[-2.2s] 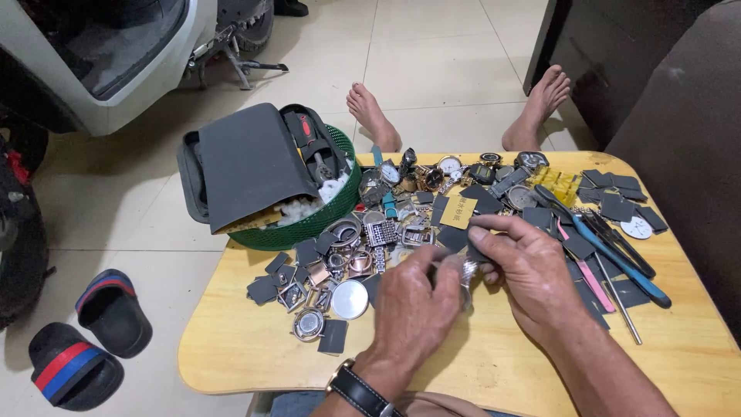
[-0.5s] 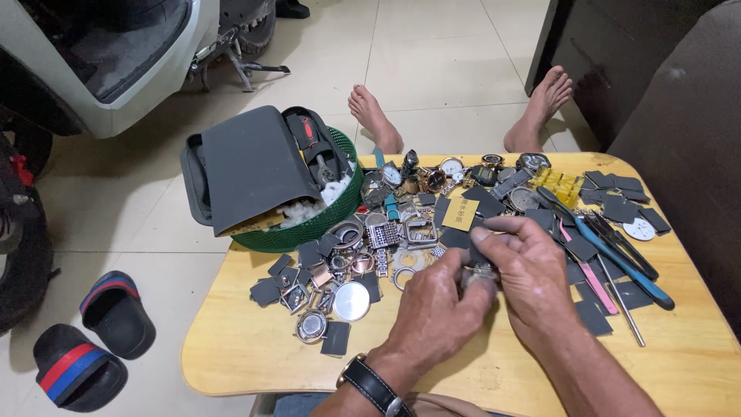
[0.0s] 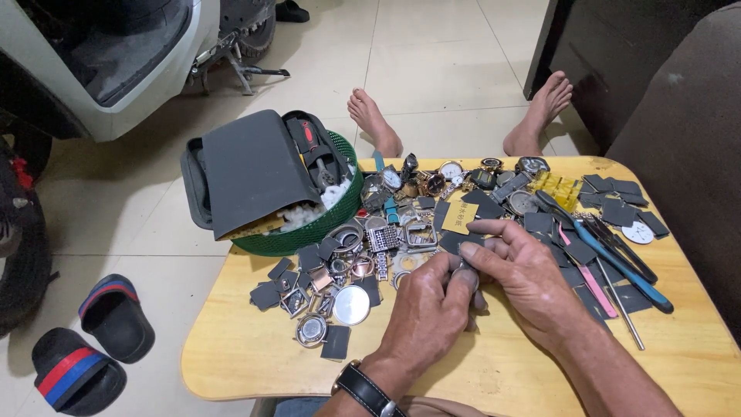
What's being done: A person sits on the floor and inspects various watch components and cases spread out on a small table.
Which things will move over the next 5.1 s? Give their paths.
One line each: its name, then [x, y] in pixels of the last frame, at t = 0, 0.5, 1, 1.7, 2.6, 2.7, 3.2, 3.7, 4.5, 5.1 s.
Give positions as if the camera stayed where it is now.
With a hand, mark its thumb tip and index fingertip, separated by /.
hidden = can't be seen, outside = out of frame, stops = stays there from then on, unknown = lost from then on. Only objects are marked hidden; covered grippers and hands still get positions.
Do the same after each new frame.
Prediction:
small dark sandpaper piece: [472, 256] [472, 258] [467, 263] [474, 251] [470, 264] [475, 254] [471, 260] [450, 270] [473, 255] [465, 263]
left hand: [470, 274]/[477, 287] [472, 277]/[481, 290] [466, 281]/[481, 281] [463, 282]/[480, 274] [461, 278]/[474, 278] [466, 281]/[477, 280] [467, 279]/[479, 279] [459, 281]/[470, 270] [467, 288]/[473, 263] [466, 286]/[472, 264]
right hand: [472, 254]/[472, 226] [468, 251]/[475, 233] [468, 256]/[477, 225] [472, 253]/[478, 227] [469, 254]/[473, 226] [474, 246]/[478, 230] [470, 250]/[469, 229] [457, 264]/[467, 227] [474, 249]/[478, 232] [464, 258]/[473, 229]

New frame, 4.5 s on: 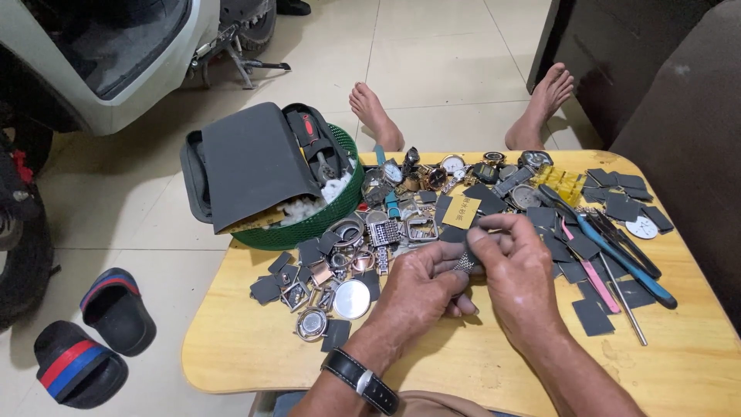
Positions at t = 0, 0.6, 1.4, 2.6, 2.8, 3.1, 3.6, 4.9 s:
left hand: [466, 281]/[472, 255] [464, 279]/[471, 257] [460, 278]/[469, 252] [454, 264]/[476, 240] [466, 269]/[482, 268] [461, 270]/[470, 282] [462, 265]/[475, 270] [470, 273]/[486, 271]

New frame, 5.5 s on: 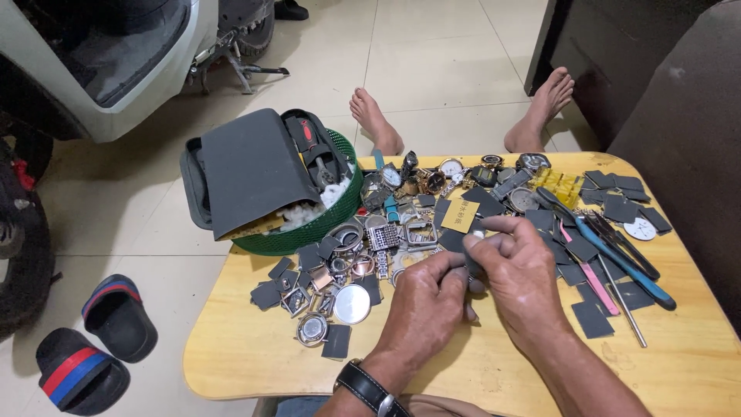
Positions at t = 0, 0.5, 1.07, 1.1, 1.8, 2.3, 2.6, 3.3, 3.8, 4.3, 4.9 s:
metal watch case with link bracelet: [469, 271] [465, 276] [466, 273] [464, 274] [455, 283] [457, 282] [456, 284] [467, 277] [470, 279] [465, 277] [455, 284]
small dark sandpaper piece: [474, 263] [467, 259] [473, 248] [471, 248] [459, 271] [463, 263] [456, 271] [473, 252] [474, 253] [473, 255] [459, 269]
left hand: [464, 276]/[481, 273] [457, 273]/[479, 264] [457, 276]/[474, 257] [457, 276]/[473, 255] [458, 270]/[470, 261] [456, 280]/[467, 253] [456, 290]/[463, 258] [471, 284]/[473, 265] [474, 288]/[475, 280] [468, 284]/[477, 277] [462, 286]/[470, 262]
right hand: [471, 246]/[482, 222] [465, 241]/[479, 218] [470, 238]/[476, 224] [469, 238]/[475, 223] [457, 253]/[473, 222] [461, 250]/[475, 227] [453, 259]/[469, 228] [477, 240]/[487, 224] [476, 244]/[480, 229] [474, 245]/[474, 230] [457, 257]/[470, 225]

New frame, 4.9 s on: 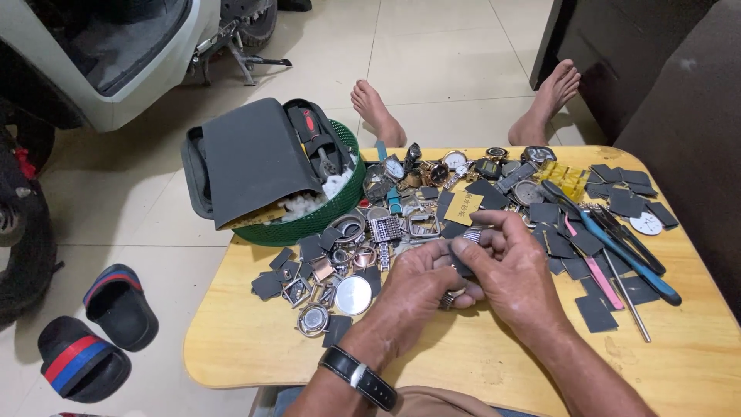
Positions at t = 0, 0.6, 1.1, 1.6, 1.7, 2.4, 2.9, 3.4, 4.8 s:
metal watch case with link bracelet: [459, 277] [461, 276] [466, 272] [467, 274] [470, 274] [464, 271] [470, 268] [466, 268] [475, 264]
small dark sandpaper piece: [462, 262] [465, 260] [476, 247] [475, 249] [480, 241] [471, 246] [477, 239] [473, 255] [483, 247]
left hand: [465, 279]/[474, 255] [461, 280]/[477, 260] [462, 283]/[481, 257] [459, 284]/[483, 261] [458, 287]/[484, 265] [463, 279]/[481, 257] [464, 282]/[485, 257] [470, 259]/[479, 261] [471, 262]/[485, 257]
right hand: [461, 250]/[474, 218] [468, 247]/[484, 219] [479, 233]/[492, 216] [481, 234]/[492, 219] [481, 229]/[492, 220] [474, 235]/[486, 217] [484, 227]/[494, 218] [473, 245]/[482, 225] [487, 237]/[490, 220]

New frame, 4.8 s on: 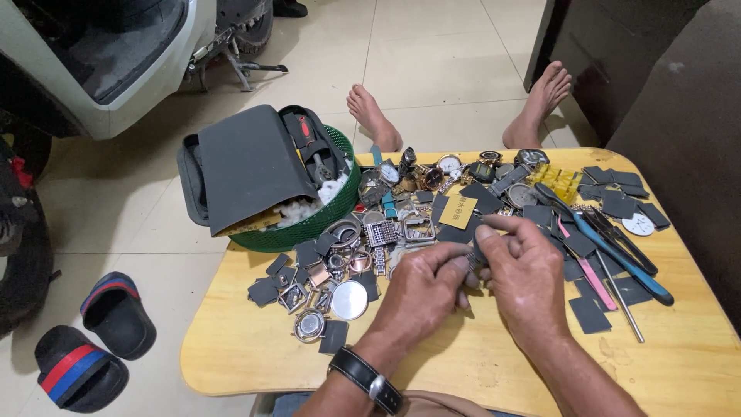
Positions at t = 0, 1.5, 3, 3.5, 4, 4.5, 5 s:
metal watch case with link bracelet: [471, 266] [463, 260] [454, 276] [462, 278] [466, 273] [463, 275] [467, 270]
small dark sandpaper piece: [479, 249] [476, 257] [469, 260] [478, 250] [474, 254] [470, 255] [475, 249]
right hand: [483, 239]/[486, 222] [477, 246]/[486, 223] [467, 253]/[468, 240] [482, 239]/[495, 220] [474, 243]/[487, 221] [471, 245]/[484, 223] [477, 241]/[484, 227]

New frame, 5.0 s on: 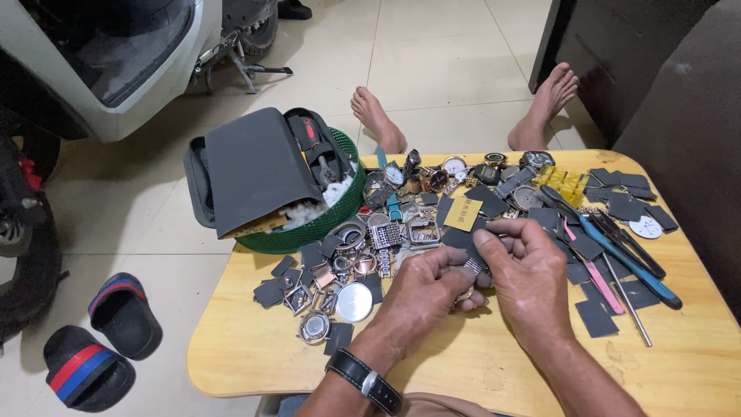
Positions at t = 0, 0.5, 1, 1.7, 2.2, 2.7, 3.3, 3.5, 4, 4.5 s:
metal watch case with link bracelet: [470, 272] [475, 273] [466, 266] [462, 257] [461, 259] [456, 267] [466, 267] [477, 268] stops
small dark sandpaper piece: [478, 251] [480, 251] [466, 268] [464, 266] [481, 259] [476, 261] [471, 259] [485, 246] stops
left hand: [472, 280]/[481, 265] [472, 278]/[481, 273] [465, 275]/[475, 262] [466, 277]/[475, 266] [473, 272]/[478, 261] [471, 268]/[469, 269] [466, 265]/[471, 268] [473, 277]/[484, 276] stops
right hand: [481, 243]/[487, 229] [481, 243]/[486, 228] [465, 256]/[479, 228] [464, 258]/[478, 229] [484, 247]/[488, 232] [474, 251]/[492, 221] [470, 254]/[473, 237] [480, 242]/[491, 223] [479, 249]/[494, 223] [481, 241]/[495, 215]

